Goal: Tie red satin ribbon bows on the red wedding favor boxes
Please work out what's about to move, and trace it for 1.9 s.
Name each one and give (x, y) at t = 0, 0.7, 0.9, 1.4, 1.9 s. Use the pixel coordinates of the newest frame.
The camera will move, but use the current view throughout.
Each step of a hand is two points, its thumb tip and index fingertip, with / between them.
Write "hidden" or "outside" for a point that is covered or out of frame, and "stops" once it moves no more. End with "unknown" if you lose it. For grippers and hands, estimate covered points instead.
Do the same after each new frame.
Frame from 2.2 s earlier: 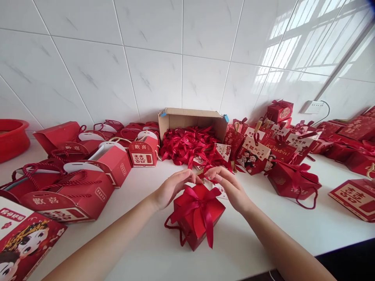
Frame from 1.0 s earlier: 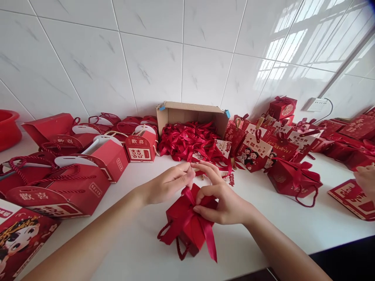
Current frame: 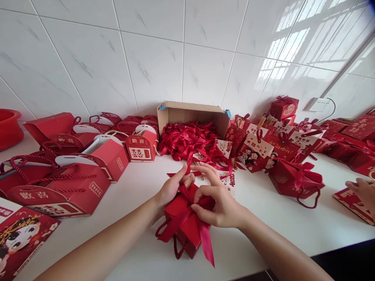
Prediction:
left hand: (189, 165)/(180, 188) (189, 170)/(181, 189) (194, 179)/(185, 194) (197, 185)/(180, 192) (195, 181)/(188, 192)

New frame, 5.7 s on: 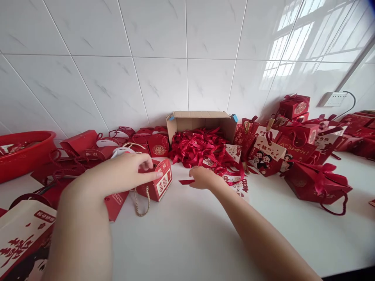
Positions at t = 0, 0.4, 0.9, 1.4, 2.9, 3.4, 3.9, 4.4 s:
red favor box with gold rope handles: (156, 180) (167, 179) (182, 185) (185, 187) (187, 195) stops
red satin ribbon: (187, 182) (199, 173) (210, 166) (205, 168) (209, 173) (211, 173) (205, 173) (206, 168)
left hand: (161, 173)/(149, 174) (162, 180)/(161, 182) (160, 165)/(162, 167) (179, 181)/(187, 177) (188, 183)/(196, 182) (191, 182)/(195, 182) (195, 169)/(196, 161) (193, 161)/(198, 154)
right hand: (191, 182)/(192, 178) (195, 169)/(196, 168) (209, 159)/(205, 160) (210, 163)/(206, 164) (215, 173)/(211, 175) (218, 171)/(213, 173) (205, 177)/(204, 177) (203, 162)/(198, 164)

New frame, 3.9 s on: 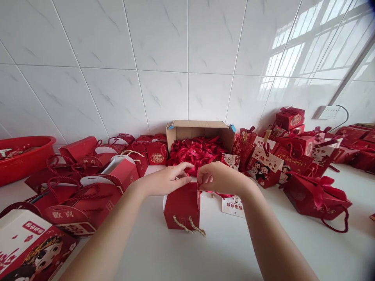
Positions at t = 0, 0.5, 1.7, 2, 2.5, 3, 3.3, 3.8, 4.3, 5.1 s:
red favor box with gold rope handles: (182, 207) (181, 208) (183, 209) (185, 209) (184, 211) (184, 212) stops
red satin ribbon: (202, 184) (203, 178) (258, 214) (215, 210) (213, 210) (214, 208) (215, 207) (216, 207) (216, 209) (175, 189)
left hand: (193, 180)/(194, 171) (190, 171)/(195, 164) (167, 189)/(161, 196) (170, 189)/(160, 199) (169, 194)/(159, 206) (169, 197)/(161, 205) (167, 197)/(159, 208) (164, 190)/(165, 191) (168, 192)/(166, 199) (99, 130)/(103, 134)
right hand: (202, 188)/(201, 188) (201, 173)/(196, 175) (292, 123)/(279, 138) (181, 173)/(194, 182) (183, 189)/(194, 191) (182, 189)/(195, 190) (180, 187)/(194, 190) (181, 188)/(193, 194) (181, 190)/(191, 195) (206, 181)/(211, 182)

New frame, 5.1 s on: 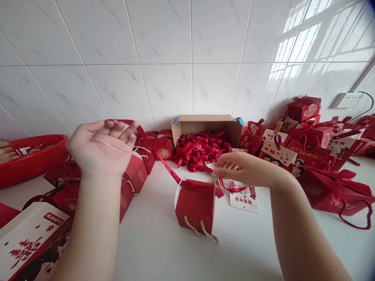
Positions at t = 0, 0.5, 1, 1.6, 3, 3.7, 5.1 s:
red favor box with gold rope handles: (196, 207) (195, 206) (200, 204) (199, 204) (202, 205) (204, 207) (206, 205)
red satin ribbon: (183, 183) (196, 186) (197, 186) (195, 186) (197, 187) (198, 188) (204, 184)
left hand: (106, 124)/(109, 128) (174, 191)/(181, 189) (180, 192)/(171, 188) (184, 191)/(183, 197) (182, 191)/(178, 196) (190, 193)/(180, 197) (177, 178)/(170, 175)
right hand: (215, 174)/(219, 176) (216, 197)/(219, 198) (225, 189)/(225, 192) (217, 184)/(222, 187) (211, 183)/(220, 184) (206, 189)/(217, 189) (227, 181)/(247, 181)

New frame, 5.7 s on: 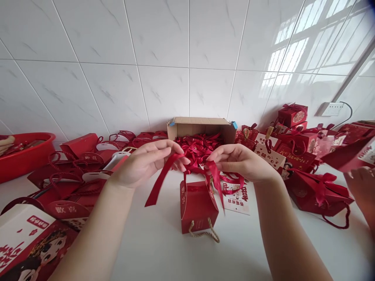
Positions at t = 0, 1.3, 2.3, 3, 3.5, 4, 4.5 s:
red satin ribbon: (197, 178) (196, 183) (201, 186) (203, 188) (204, 188) (207, 157) (202, 169)
left hand: (175, 150)/(182, 156) (186, 132)/(175, 134) (197, 143)/(198, 146) (197, 143)/(197, 144) (198, 143)/(199, 142) (209, 161)/(208, 163) (193, 159)/(201, 145)
right hand: (217, 168)/(209, 162) (226, 135)/(227, 137) (237, 132)/(239, 135) (238, 131)/(238, 133) (237, 133)/(239, 136) (211, 155)/(203, 160) (212, 166)/(205, 171)

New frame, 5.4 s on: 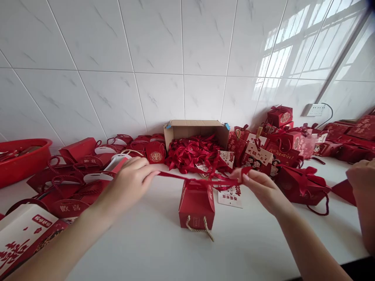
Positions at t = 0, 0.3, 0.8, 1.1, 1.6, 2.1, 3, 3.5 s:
red satin ribbon: (198, 182) (198, 193) (200, 194) (200, 194) (198, 196) (197, 197) (200, 191) (199, 195)
left hand: (155, 170)/(154, 177) (143, 195)/(138, 206) (186, 194)/(179, 185) (193, 196)/(183, 189) (188, 193)/(171, 203) (179, 187)/(175, 181) (187, 194)/(185, 187) (189, 193)/(177, 203)
right hand: (243, 177)/(237, 182) (254, 202)/(253, 211) (220, 193)/(219, 196) (210, 192)/(215, 201) (216, 193)/(226, 201) (222, 196)/(226, 206) (201, 193)/(201, 199) (201, 194)/(201, 203)

